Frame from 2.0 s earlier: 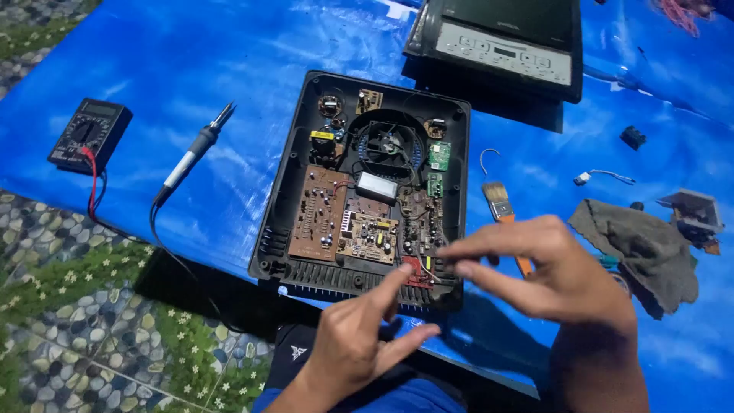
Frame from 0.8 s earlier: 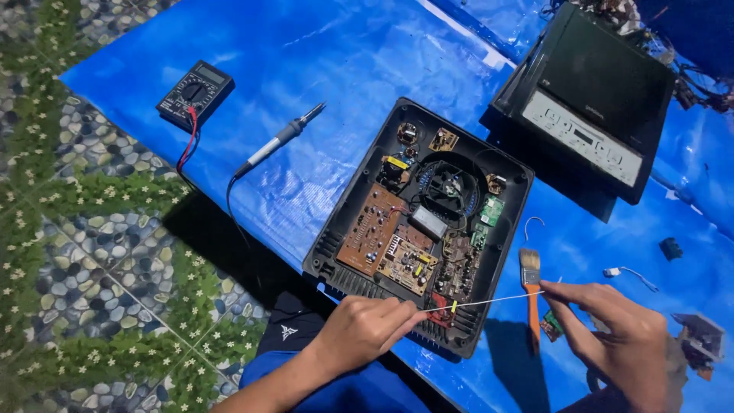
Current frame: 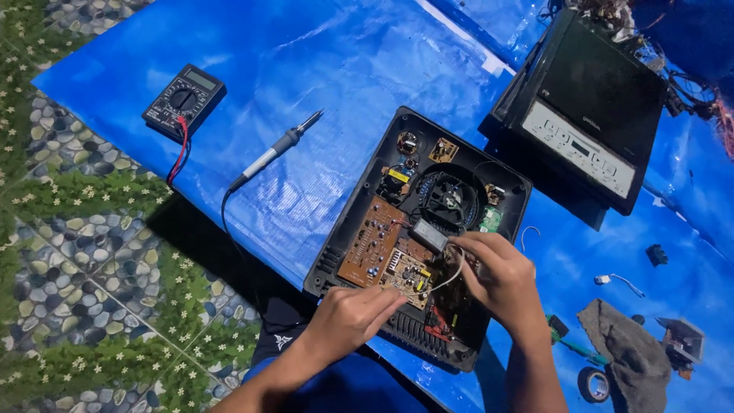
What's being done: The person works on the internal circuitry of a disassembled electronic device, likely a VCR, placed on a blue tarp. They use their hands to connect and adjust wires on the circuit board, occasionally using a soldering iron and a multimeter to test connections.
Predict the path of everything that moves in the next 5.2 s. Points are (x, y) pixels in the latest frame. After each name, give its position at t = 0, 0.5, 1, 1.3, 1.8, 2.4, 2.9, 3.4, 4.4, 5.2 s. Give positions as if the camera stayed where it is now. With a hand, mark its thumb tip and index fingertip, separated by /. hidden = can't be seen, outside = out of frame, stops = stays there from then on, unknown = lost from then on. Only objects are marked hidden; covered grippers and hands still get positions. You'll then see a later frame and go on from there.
thin white wire: (450, 279) (401, 211) (420, 193) (428, 201) (422, 194) hidden hidden (439, 249) (476, 243) (459, 224)
left hand: (397, 299)/(396, 297) (358, 229)/(366, 241) (370, 215)/(372, 226) (378, 212)/(379, 219) (370, 209)/(373, 215) (342, 211)/(348, 229) (373, 241)/(381, 250) (417, 284)/(421, 282) (418, 270)/(414, 270) (397, 235)/(398, 231)
right hand: (458, 256)/(456, 239) (423, 195)/(422, 185) (456, 208)/(453, 198) (475, 220)/(469, 210) (465, 218)/(460, 208) (408, 222)/(405, 214) (415, 220)/(411, 195) (428, 228)/(423, 220) (513, 230)/(514, 216) (503, 222)/(508, 209)

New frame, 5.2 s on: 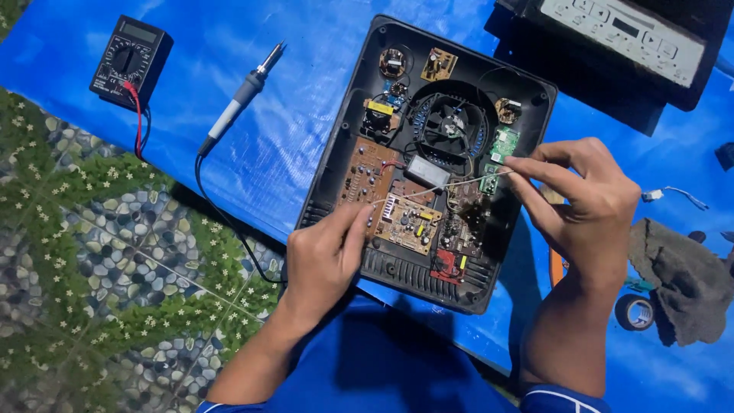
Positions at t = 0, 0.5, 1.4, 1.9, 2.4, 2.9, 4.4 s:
thin white wire: (445, 187) (458, 167) (502, 141) (512, 161) (512, 158) (485, 159) (421, 254)
left hand: (363, 214)/(365, 208) (372, 196)/(376, 188) (431, 176)/(429, 176) (441, 188)/(440, 190) (440, 189)/(436, 187) (408, 179)/(407, 184) (389, 261)/(398, 256)
right hand: (510, 173)/(515, 156) (536, 174)/(540, 155) (570, 160)/(570, 145) (572, 153)/(572, 134) (573, 154)/(570, 135) (561, 159)/(561, 144) (420, 259)/(412, 237)

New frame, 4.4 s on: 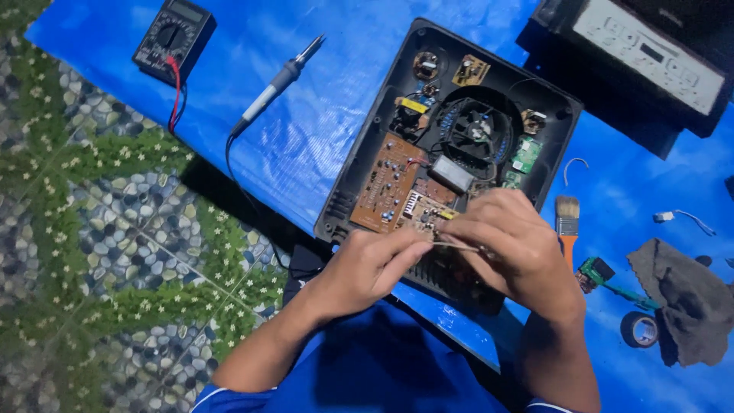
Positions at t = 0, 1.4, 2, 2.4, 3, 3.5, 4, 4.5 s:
thin white wire: (454, 244) (479, 289) (479, 303) (558, 279) (618, 150) (642, 246) hidden hidden
short curved yellowish wire: (569, 162) (569, 162) (569, 162) (569, 162) (569, 162) (569, 162) (569, 162) (600, 196)
left hand: (422, 249)/(430, 245) (448, 299)/(452, 282) (439, 299)/(442, 291) (376, 253)/(382, 245) (433, 217)/(434, 169) (346, 203)/(349, 195) (360, 225)/(363, 217) (383, 222)/(386, 198)
right hand: (451, 250)/(446, 227) (486, 289)/(493, 280) (483, 302)/(491, 297) (553, 280)/(555, 275) (615, 171)/(622, 152) (714, 193)/(713, 184) (593, 168)/(604, 146) (629, 201)/(634, 193)

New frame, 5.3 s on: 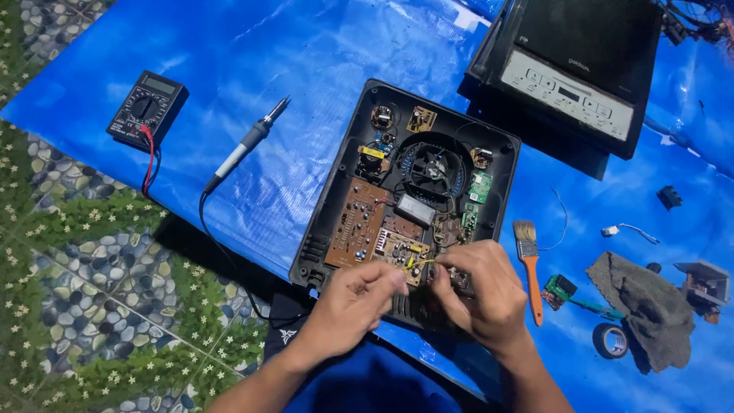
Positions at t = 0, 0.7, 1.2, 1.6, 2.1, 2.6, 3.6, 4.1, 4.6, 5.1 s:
short curved yellowish wire: (422, 263) (401, 282) (443, 162) (416, 104) hidden hidden hidden hidden (430, 66) (451, 82)
left hand: (399, 278)/(403, 299) (392, 291)/(398, 293) (311, 229)/(322, 233) (314, 163)/(311, 159) (395, 156)/(396, 148) (422, 143)/(411, 124) (442, 150)/(411, 132) (441, 148)/(410, 132) (444, 148)/(414, 134) (427, 116)/(418, 118)
right hand: (435, 268)/(442, 259) (414, 291)/(412, 281) (462, 169)/(465, 161) (439, 105)/(433, 97) (432, 91)/(432, 90) (428, 88)/(429, 92) (422, 89)/(424, 93) (416, 106)/(410, 105) (420, 81)/(414, 84) (435, 97)/(430, 102)

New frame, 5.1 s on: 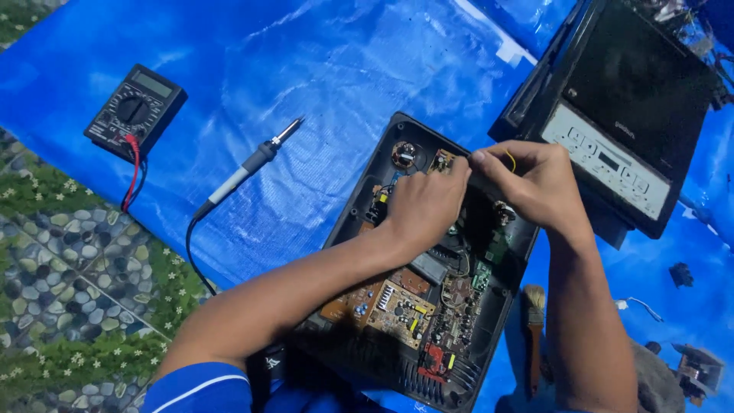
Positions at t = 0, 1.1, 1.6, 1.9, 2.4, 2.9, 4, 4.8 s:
short curved yellowish wire: (508, 155) (469, 138) (453, 126) stops
left hand: (465, 174)/(452, 168) (462, 184)/(464, 179) (459, 204)/(432, 169) (467, 210)/(435, 167) (457, 203)/(433, 167) (449, 200)/(433, 169) (447, 201)/(436, 174) (447, 202)/(436, 178)
right hand: (480, 157)/(473, 159) (480, 159)/(476, 151) (466, 139)/(461, 127) (466, 137)/(460, 125) (467, 137)/(459, 124) stops

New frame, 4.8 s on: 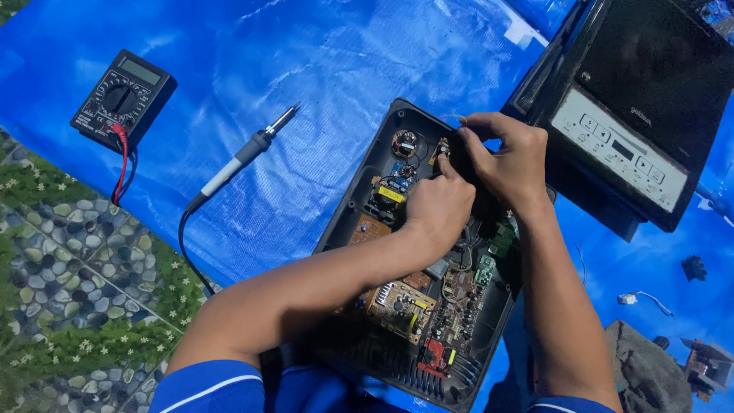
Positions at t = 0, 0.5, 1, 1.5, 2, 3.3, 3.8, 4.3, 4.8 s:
short curved yellowish wire: (456, 116) (455, 122) (453, 120) (449, 131) (456, 126) (451, 128) stops
right hand: (468, 126)/(462, 118) (464, 130)/(459, 123) (464, 136)/(458, 126) (465, 137)/(460, 128) (467, 135)/(463, 127) (462, 140)/(456, 132) stops

